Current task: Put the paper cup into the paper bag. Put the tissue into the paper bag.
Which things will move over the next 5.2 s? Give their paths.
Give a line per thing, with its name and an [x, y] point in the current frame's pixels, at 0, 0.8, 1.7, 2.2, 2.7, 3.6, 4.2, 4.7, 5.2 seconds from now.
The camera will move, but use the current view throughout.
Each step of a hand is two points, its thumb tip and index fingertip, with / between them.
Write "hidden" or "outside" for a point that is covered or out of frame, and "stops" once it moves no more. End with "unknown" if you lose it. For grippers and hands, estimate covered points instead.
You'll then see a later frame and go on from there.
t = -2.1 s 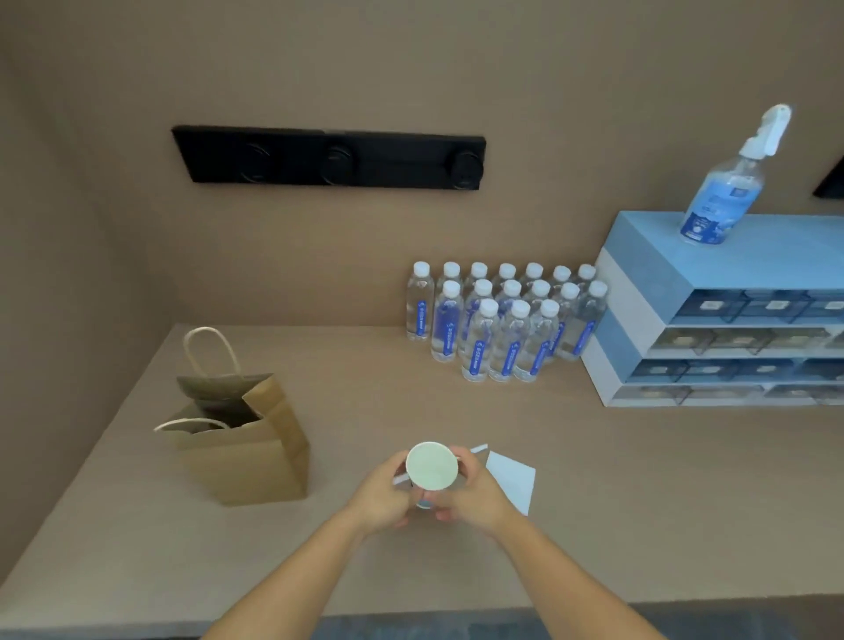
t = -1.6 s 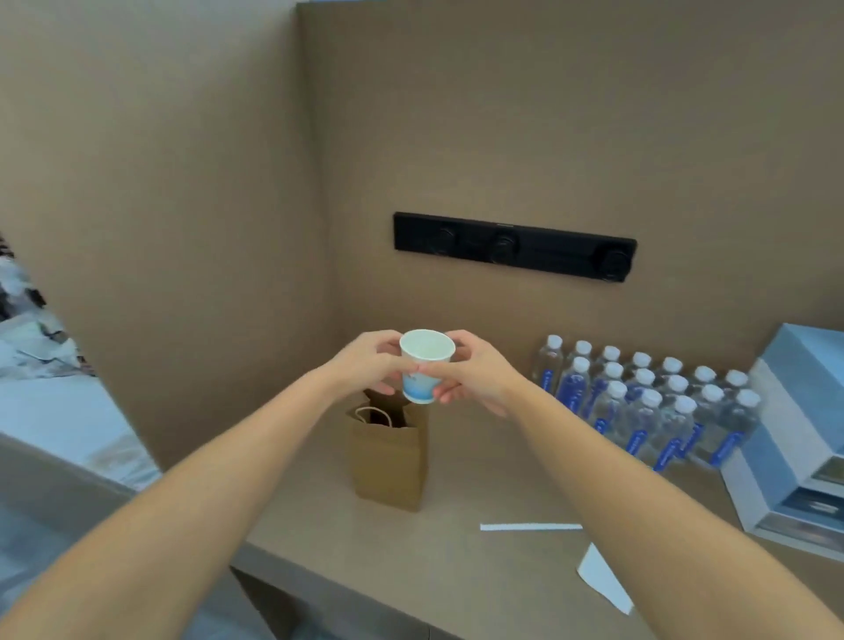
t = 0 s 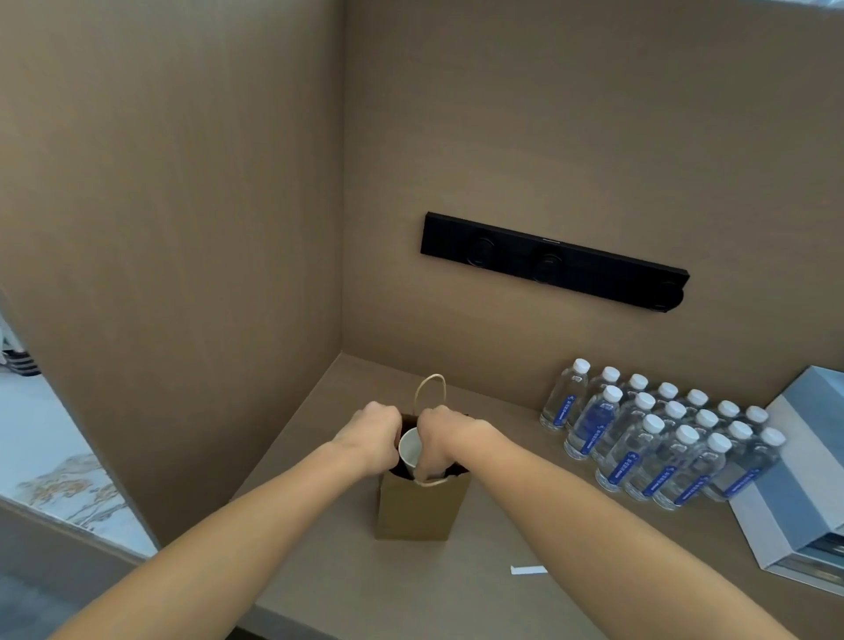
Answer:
white and blue paper cup: [411, 449] hidden hidden hidden hidden hidden hidden hidden [395, 485]
white tissue: [646, 623] [646, 623] [646, 623] [646, 623] [646, 623] [623, 612] [572, 615] [479, 527] [432, 424]
brown paper bag with handles: [421, 491] [408, 474] [408, 488] [410, 478] stops
left hand: [386, 447]/[390, 446] [374, 450]/[360, 457] [387, 436]/[376, 449] [455, 411]/[447, 404] [548, 579]/[533, 567] [461, 624]/[444, 577] [408, 590]/[355, 564] [355, 545]/[307, 528] [339, 522]/[298, 507]

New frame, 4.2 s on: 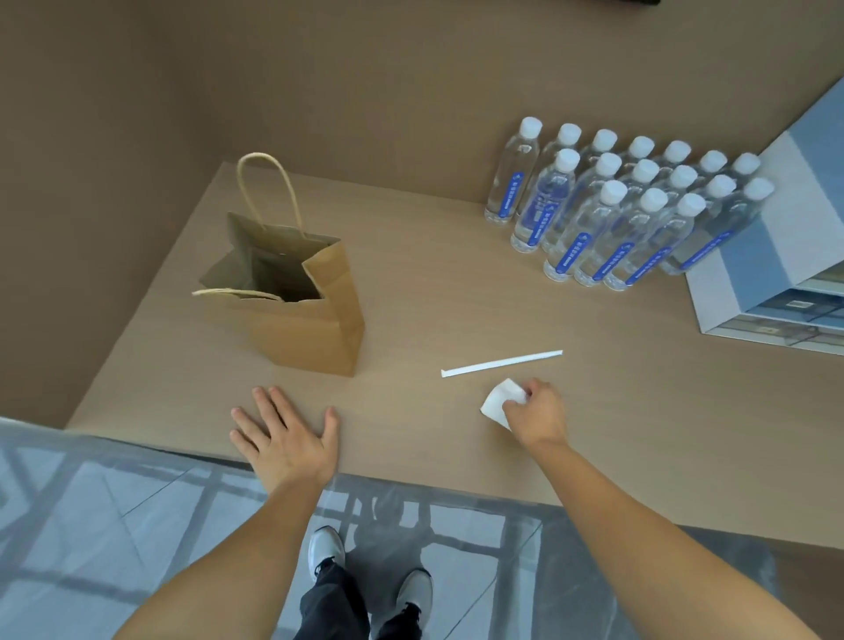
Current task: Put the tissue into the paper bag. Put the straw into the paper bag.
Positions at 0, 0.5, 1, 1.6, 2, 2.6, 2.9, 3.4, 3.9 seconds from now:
white tissue: [504, 402] [379, 344] [255, 219] [261, 262] [281, 285] [307, 315] stops
white wrapped straw: [502, 363] [502, 363] [502, 363] [502, 363] [502, 363] [502, 363] [502, 363] [492, 356] [433, 290]
left hand: [329, 409]/[271, 394] [263, 378]/[209, 369] [242, 359]/[197, 350] [238, 351]/[196, 344] [236, 353]/[193, 342] stops
right hand: [515, 405]/[519, 400] [383, 338]/[389, 348] [266, 207]/[251, 223] [274, 261]/[269, 262] [285, 277]/[286, 279] [300, 241]/[284, 247] [409, 244]/[404, 260] [456, 377]/[443, 371] [425, 230]/[422, 232]

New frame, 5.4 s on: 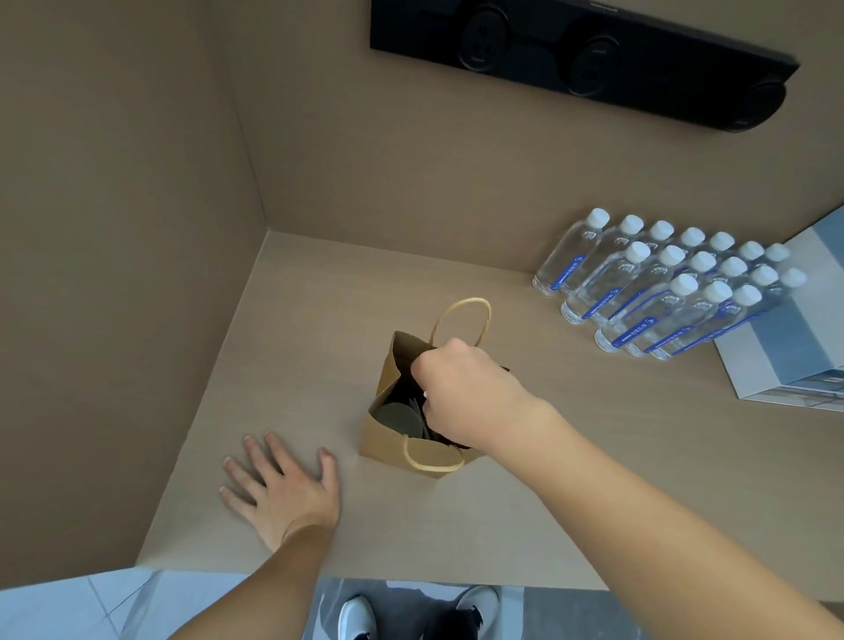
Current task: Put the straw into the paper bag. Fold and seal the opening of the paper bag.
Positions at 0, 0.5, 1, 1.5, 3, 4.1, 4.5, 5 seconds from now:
brown paper bag with handles: [417, 416] [417, 416] [417, 416] [417, 416] [426, 433] [423, 436] [422, 434] [420, 428]
left hand: [321, 450]/[268, 440] [322, 451]/[269, 440] [321, 452]/[269, 441] [320, 458]/[280, 440] [370, 422]/[409, 420] [392, 412]/[395, 395] [412, 422]/[413, 395] [403, 433]/[404, 397]
right hand: [443, 384]/[437, 392] [437, 384]/[425, 385] [431, 377]/[420, 383] [538, 387]/[524, 388] [492, 421]/[468, 416] [466, 412]/[462, 398] [453, 408]/[450, 402] [469, 419]/[473, 413]

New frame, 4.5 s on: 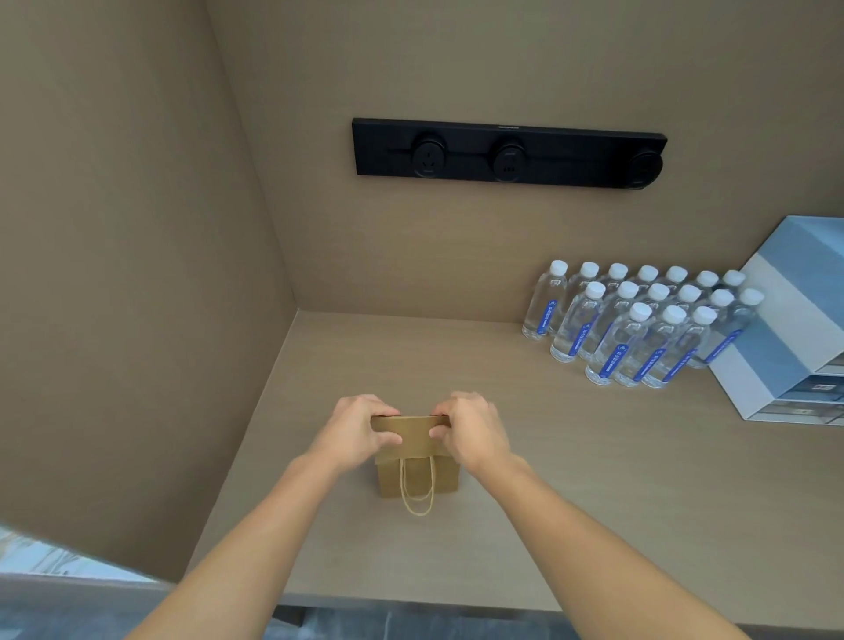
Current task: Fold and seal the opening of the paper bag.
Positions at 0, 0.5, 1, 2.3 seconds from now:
brown paper bag with handles: [415, 455] [415, 452] [415, 448] [427, 442]
left hand: [401, 439]/[402, 418] [395, 450]/[395, 420] [375, 416]/[384, 411] [415, 401]/[408, 396]
right hand: [434, 424]/[432, 421] [451, 436]/[455, 431] [452, 420]/[462, 432] [464, 407]/[457, 406]

